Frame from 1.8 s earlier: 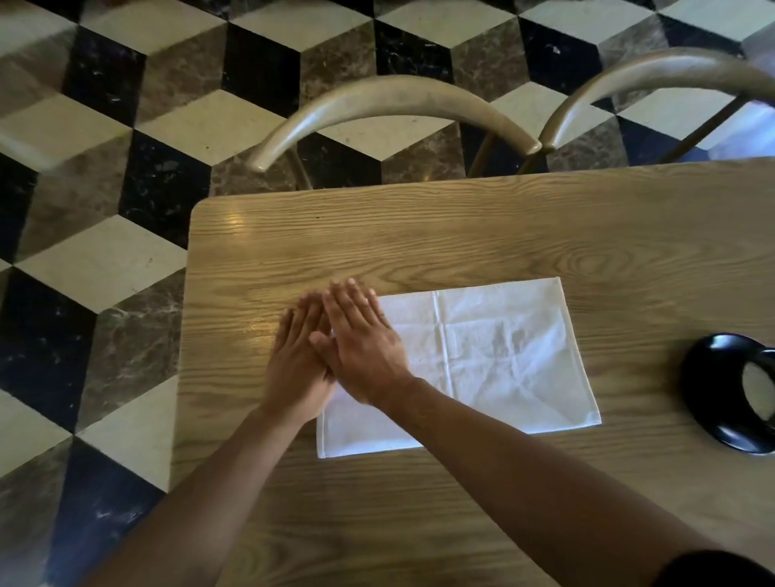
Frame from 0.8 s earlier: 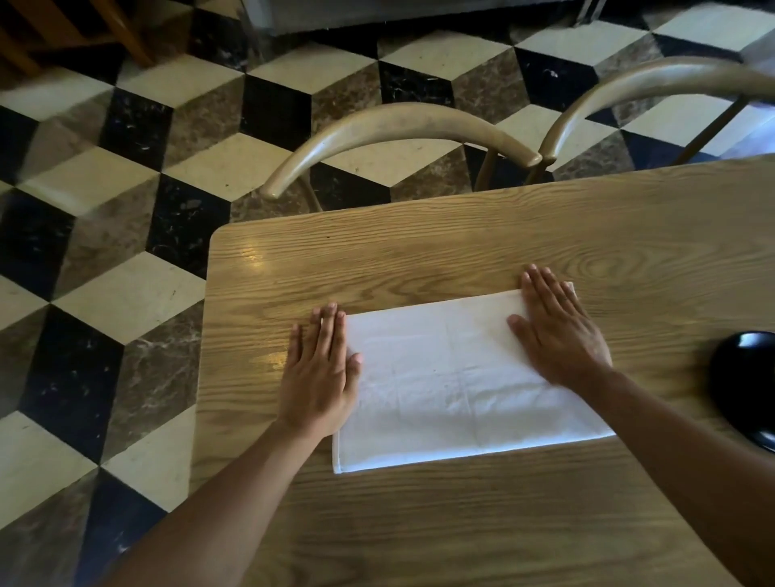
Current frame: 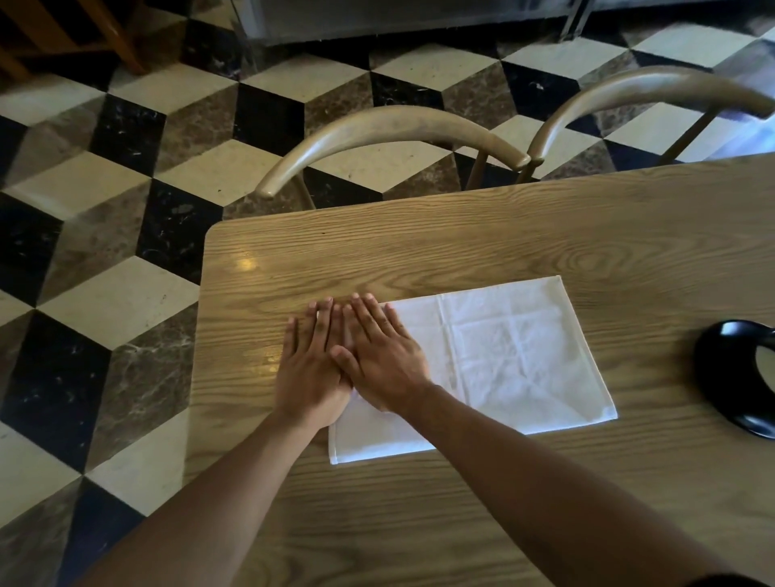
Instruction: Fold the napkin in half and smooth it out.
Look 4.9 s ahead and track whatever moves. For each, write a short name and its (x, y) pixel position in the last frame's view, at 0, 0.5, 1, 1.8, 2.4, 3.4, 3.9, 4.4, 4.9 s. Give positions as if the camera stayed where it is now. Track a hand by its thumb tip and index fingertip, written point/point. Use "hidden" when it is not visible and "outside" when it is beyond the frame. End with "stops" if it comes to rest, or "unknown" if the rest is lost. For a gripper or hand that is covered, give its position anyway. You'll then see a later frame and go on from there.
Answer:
left hand: (350, 358)/(337, 314) (348, 348)/(332, 307) (347, 348)/(332, 310) (356, 443)/(342, 384) (350, 433)/(335, 383) (347, 440)/(335, 385) (348, 432)/(334, 384) (348, 431)/(335, 384) (375, 412)/(357, 395)
right hand: (338, 346)/(354, 303) (480, 319)/(493, 278) (507, 311)/(525, 274) (319, 410)/(335, 362) (476, 392)/(494, 339) (335, 435)/(353, 378) (460, 397)/(476, 346) (530, 383)/(546, 333) (596, 398)/(604, 381)

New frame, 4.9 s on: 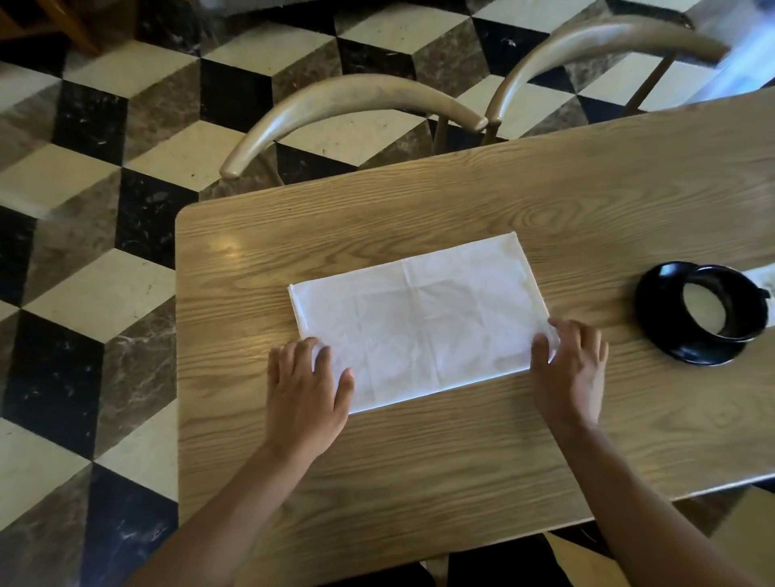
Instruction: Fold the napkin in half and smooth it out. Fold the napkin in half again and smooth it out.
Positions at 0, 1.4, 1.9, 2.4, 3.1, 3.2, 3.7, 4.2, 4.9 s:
white cloth napkin: (423, 321) (464, 298) (417, 133) (411, 219) (409, 411) (410, 403) (411, 357) (412, 345) (411, 343)
left hand: (347, 369)/(331, 357) (464, 170)/(456, 166) outside (298, 273)/(297, 253) (337, 493)/(333, 499) (337, 459)/(332, 458) (337, 332)/(333, 335) (346, 302)/(343, 307) (342, 300)/(331, 296)
right hand: (545, 341)/(554, 326) (589, 265)/(603, 273) outside (541, 219)/(547, 219) (515, 479)/(520, 477) (513, 451)/(512, 446) (479, 313)/(475, 313) (469, 294)/(472, 298) (471, 298)/(474, 284)

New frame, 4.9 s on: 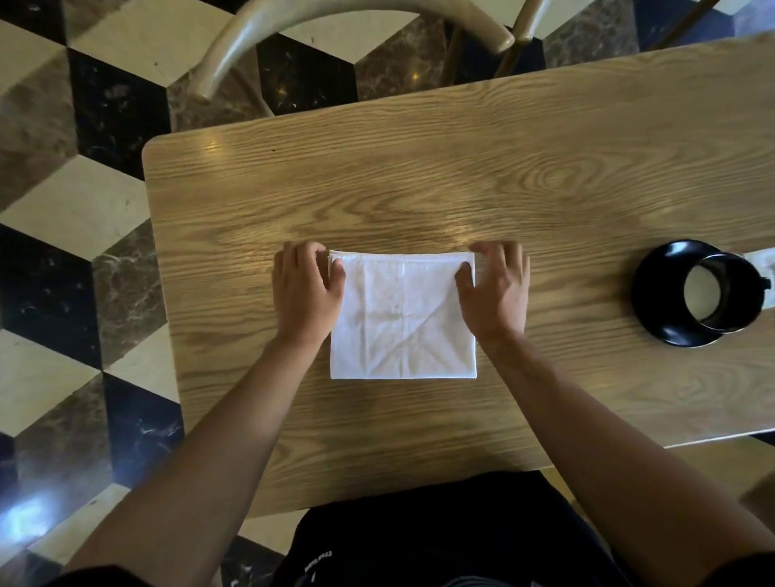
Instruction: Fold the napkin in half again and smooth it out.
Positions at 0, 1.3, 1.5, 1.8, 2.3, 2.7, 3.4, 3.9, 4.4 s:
left hand: (333, 264)/(321, 259) (360, 302)/(345, 255) (360, 302)/(345, 256) (363, 301)/(341, 256) (361, 303)/(346, 256) (360, 301)/(343, 257) (349, 363)/(342, 321) stops
right hand: (468, 270)/(473, 254) (420, 294)/(440, 247) (423, 294)/(445, 246) (418, 279)/(435, 229) (339, 306)/(358, 256) (422, 286)/(447, 235) (343, 353)/(357, 305) (411, 335)/(430, 288) (404, 327)/(418, 284)

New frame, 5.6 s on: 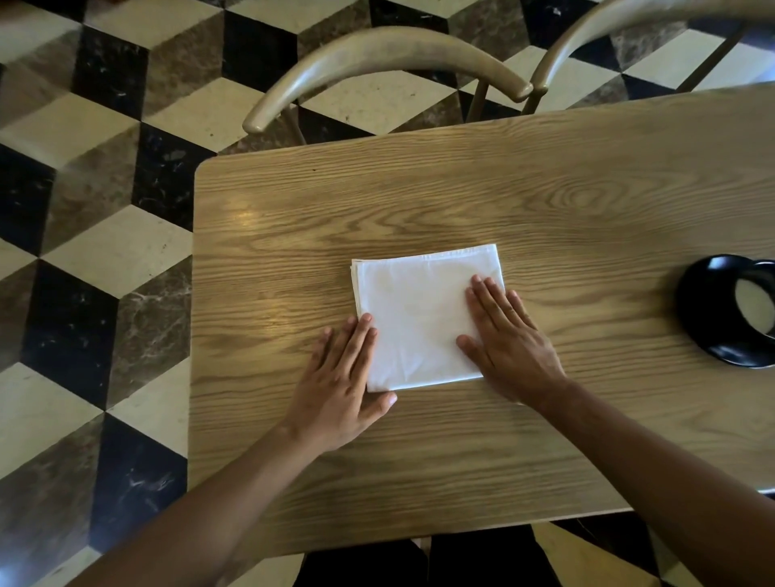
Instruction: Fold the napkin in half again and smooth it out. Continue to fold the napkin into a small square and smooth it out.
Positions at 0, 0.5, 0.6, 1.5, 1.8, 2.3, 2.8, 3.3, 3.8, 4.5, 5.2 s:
white cloth napkin: (432, 317) (432, 317) (435, 317) (431, 288) (431, 279) stops
left hand: (390, 391)/(366, 329) (370, 389)/(370, 369) (372, 379)/(371, 370) (346, 305)/(350, 309) (342, 271)/(344, 280) (354, 257)/(349, 268) (356, 271)/(340, 255) (389, 308)/(369, 261) (388, 305)/(362, 264) (391, 308)/(369, 258) (389, 306)/(363, 264)
right hand: (463, 335)/(475, 289) (494, 375)/(490, 342) (498, 374)/(493, 344) (504, 298)/(510, 297) (499, 259)/(504, 269) (493, 258)/(500, 264) (490, 257)/(499, 247) (355, 286)/(369, 246) (418, 287)/(435, 240) (362, 286)/(381, 244) (453, 281)/(471, 236)

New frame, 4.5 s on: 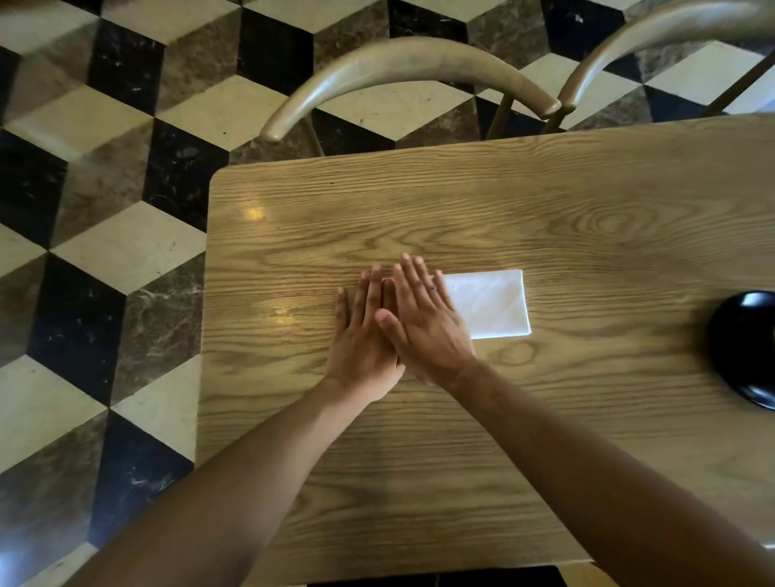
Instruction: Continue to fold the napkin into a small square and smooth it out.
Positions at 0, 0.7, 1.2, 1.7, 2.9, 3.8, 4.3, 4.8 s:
white cloth napkin: (458, 305) (458, 305) (458, 305) (450, 307) (448, 391) (471, 356) (473, 341) (477, 337)
left hand: (409, 330)/(387, 278) (406, 328)/(381, 283) (407, 328)/(383, 284) (399, 338)/(396, 338) (420, 421)/(411, 425) (412, 390)/(428, 361) (435, 340)/(428, 355) (433, 317)/(420, 345)
right hand: (381, 309)/(401, 264) (475, 306)/(495, 258) (474, 307)/(499, 258) (488, 338)/(480, 326) (474, 316)/(444, 306) (471, 389)/(471, 384) (480, 356)/(495, 380) (497, 329)/(505, 368)

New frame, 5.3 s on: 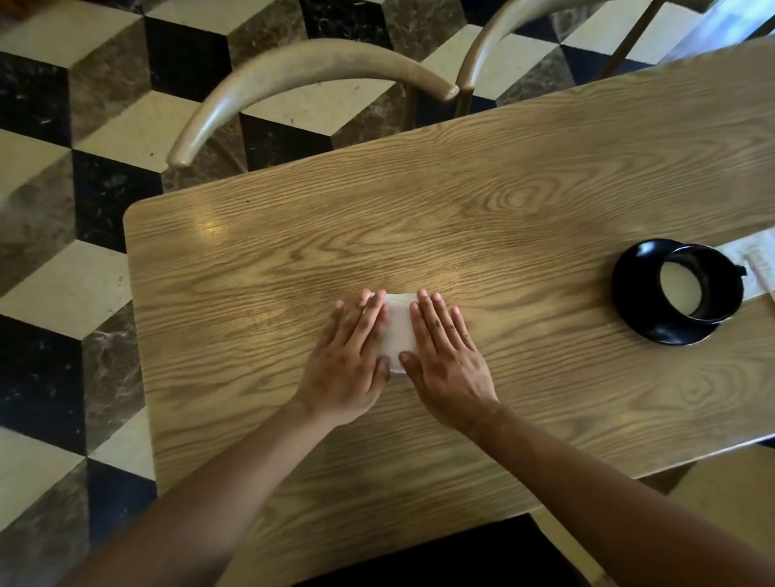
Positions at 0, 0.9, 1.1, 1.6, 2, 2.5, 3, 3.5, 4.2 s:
white cloth napkin: (398, 333) (384, 329) (395, 328) (396, 326) (389, 328) (396, 329) (398, 388) (450, 399) (563, 342)
left hand: (384, 355)/(378, 305) (335, 348)/(311, 306) (325, 347)/(297, 307) (325, 347)/(298, 306) (323, 347)/(296, 307) (365, 330)/(342, 312) (375, 375)/(366, 386) (428, 392)/(430, 391) (532, 353)/(537, 340)
right hand: (407, 351)/(420, 305) (371, 338)/(385, 287) (347, 330)/(362, 278) (343, 336)/(364, 278) (350, 322)/(366, 273) (430, 328)/(436, 322) (423, 381)/(425, 391) (485, 400)/(474, 400) (600, 345)/(580, 330)

